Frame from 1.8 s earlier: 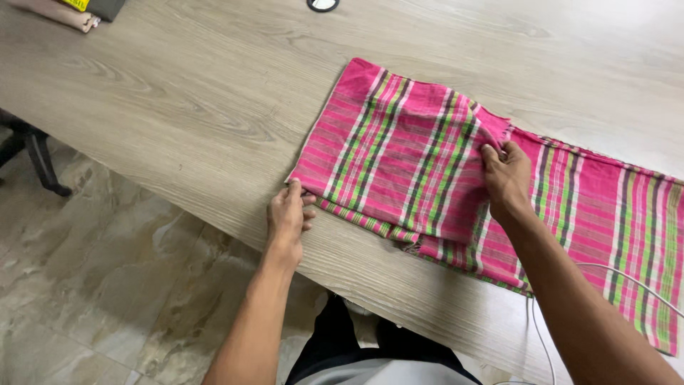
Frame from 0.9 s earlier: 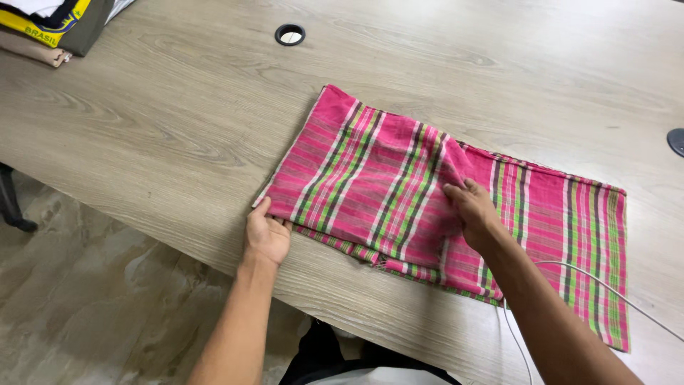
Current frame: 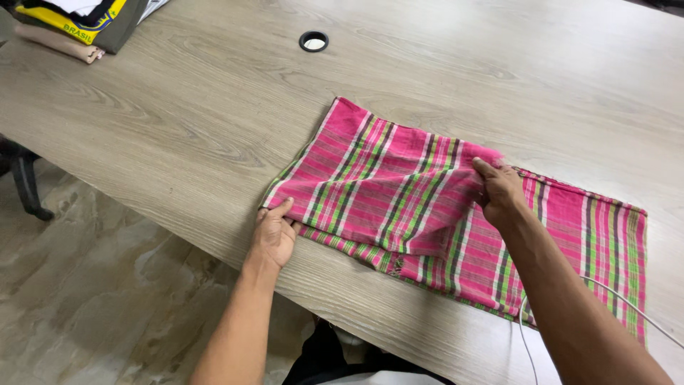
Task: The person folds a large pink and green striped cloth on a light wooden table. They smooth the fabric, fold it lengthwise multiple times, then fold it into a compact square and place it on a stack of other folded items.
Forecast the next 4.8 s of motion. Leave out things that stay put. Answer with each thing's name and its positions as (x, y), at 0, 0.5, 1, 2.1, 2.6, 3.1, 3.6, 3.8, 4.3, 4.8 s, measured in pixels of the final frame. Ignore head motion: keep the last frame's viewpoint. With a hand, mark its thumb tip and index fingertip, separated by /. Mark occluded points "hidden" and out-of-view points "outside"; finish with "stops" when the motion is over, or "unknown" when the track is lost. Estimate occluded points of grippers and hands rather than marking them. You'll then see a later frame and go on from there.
pink and green striped cloth: (451, 217) (448, 214) (456, 222) (465, 220) (470, 230) (476, 238) (470, 225) (480, 222) (474, 232) (495, 252)
left hand: (290, 200)/(284, 190) (283, 195)/(282, 189) (297, 213)/(285, 203) (276, 210)/(292, 230) (365, 156)/(358, 128) (362, 156)/(355, 125) (382, 167)/(377, 137) (385, 192)/(380, 160) (382, 204)/(376, 172) (369, 258)/(357, 219)
right hand: (476, 161)/(473, 164) (453, 185)/(448, 191) (441, 220)/(437, 233) (467, 261)/(476, 261) (418, 171)/(444, 152) (431, 181)/(463, 163) (405, 201)/(434, 181) (405, 219)/(438, 196) (465, 258)/(502, 248) (445, 291)/(472, 264)

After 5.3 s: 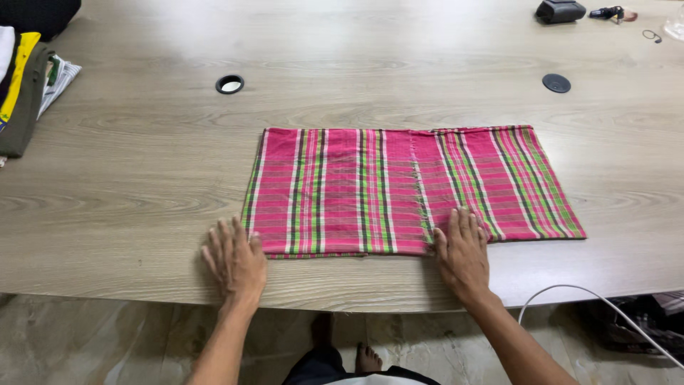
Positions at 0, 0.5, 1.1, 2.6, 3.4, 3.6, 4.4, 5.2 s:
pink and green striped cloth: (406, 189) (391, 184) (384, 183) (401, 188) (392, 188) (392, 190) (375, 188) (335, 190)
left hand: (258, 234)/(237, 215) (331, 158)/(331, 136) (309, 144)/(298, 125) (399, 170)/(388, 147) (396, 171)/(387, 147) (395, 172)/(385, 148) (392, 140)/(386, 142) (286, 174)/(283, 152)
right hand: (437, 231)/(456, 209) (347, 159)/(359, 141) (370, 141)/(385, 125) (454, 152)/(472, 136) (531, 181)/(557, 183) (531, 173)/(542, 184) (454, 126)/(460, 120) (325, 222)/(340, 194)

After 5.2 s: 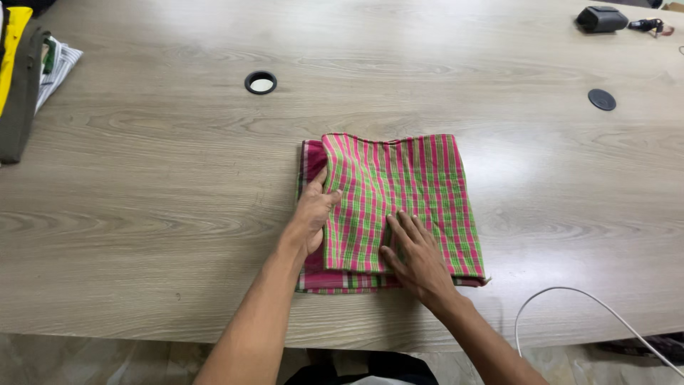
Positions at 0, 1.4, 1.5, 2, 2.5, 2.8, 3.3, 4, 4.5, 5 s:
pink and green striped cloth: (390, 212) (389, 216) (390, 216) (383, 214) (370, 205) (378, 207) (380, 199) (387, 216) (385, 218) (382, 220)
left hand: (338, 193)/(330, 165) (304, 231)/(294, 217) (306, 229)/(292, 209) (374, 184)/(367, 160) (347, 163)/(331, 135) (318, 155)/(301, 133) (369, 234)/(356, 206) (309, 252)/(292, 242) (296, 255)/(292, 257) (327, 257)/(332, 221)
right hand: (379, 247)/(391, 215) (377, 268)/(380, 233) (380, 265)/(383, 232) (395, 181)/(403, 156) (387, 164)/(401, 139) (428, 158)/(447, 142) (396, 230)/(404, 200) (413, 284)/(418, 255) (426, 276)/(423, 264) (418, 257)/(417, 238)

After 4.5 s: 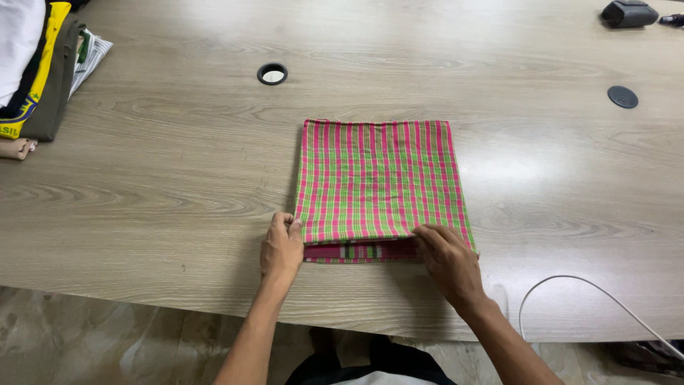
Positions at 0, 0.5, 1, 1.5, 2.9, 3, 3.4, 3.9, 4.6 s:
pink and green striped cloth: (381, 187) (378, 189) (382, 186) (367, 184) (387, 190) (387, 193) (377, 192) (387, 186) (401, 188)
left hand: (298, 221)/(294, 223) (325, 222)/(330, 188) (351, 215)/(329, 187) (345, 147)/(338, 123) (323, 204)/(306, 179) (311, 205)/(290, 182) (305, 196)/(295, 199) (396, 260)/(396, 264) (328, 204)/(313, 176)
right hand: (418, 242)/(416, 231) (412, 225)/(412, 208) (413, 207)/(431, 181) (392, 152)/(404, 131) (449, 212)/(465, 188) (466, 216)/(486, 199) (456, 223)/(463, 232) (433, 127)/(443, 111) (447, 224)/(467, 206)

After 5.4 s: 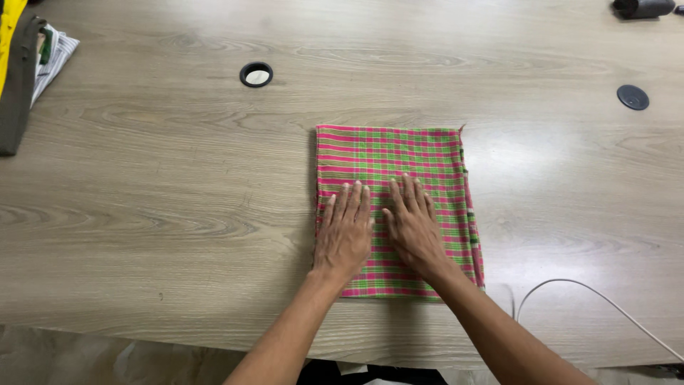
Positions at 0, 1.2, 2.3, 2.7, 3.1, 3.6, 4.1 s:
pink and green striped cloth: (395, 209) (388, 208) (401, 220) (400, 215) (402, 211) (400, 218) (315, 231)
left hand: (370, 219)/(362, 187) (366, 158)/(351, 131) (351, 199)/(335, 193) (345, 170)/(318, 168) (356, 157)/(338, 159) (344, 168)/(333, 176) (211, 225)/(202, 220)
right hand: (387, 210)/(396, 179) (402, 151)/(409, 127) (454, 199)/(450, 192) (463, 171)/(472, 177) (452, 155)/(452, 165) (440, 153)/(436, 162) (367, 160)/(359, 170)

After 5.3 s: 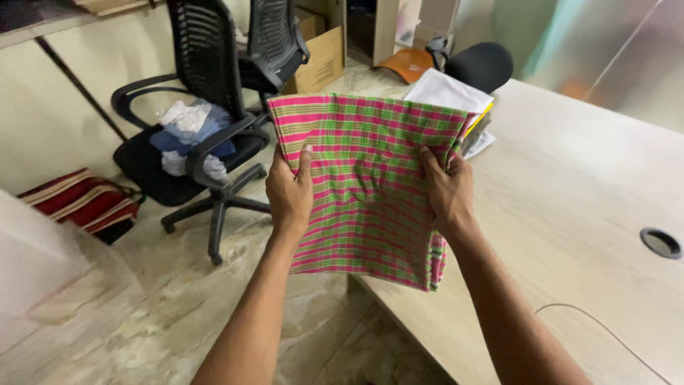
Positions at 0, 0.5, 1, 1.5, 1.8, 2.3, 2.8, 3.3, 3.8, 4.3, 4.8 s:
pink and green striped cloth: (369, 187) (420, 143) (460, 150) (447, 142) (448, 140) (450, 134) (447, 138) (451, 143) (445, 151) (445, 148) (443, 127)
left hand: (308, 146)/(298, 141) (384, 93)/(379, 97) (439, 96)/(433, 102) (434, 89)/(432, 97) (433, 83)/(432, 93) (450, 103)/(448, 86) (455, 122)/(457, 107) (436, 121)/(430, 108) (466, 110)/(467, 100) (462, 113)/(461, 98) (444, 134)/(446, 117)
right hand: (425, 149)/(421, 148) (480, 121)/(474, 126) (524, 126)/(524, 134) (504, 119)/(498, 125) (511, 122)/(507, 126) (479, 125)/(501, 116) (460, 128)/(477, 119) (488, 152)/(501, 157) (475, 117)/(490, 113) (494, 131)/(513, 136) (453, 137)/(473, 132)

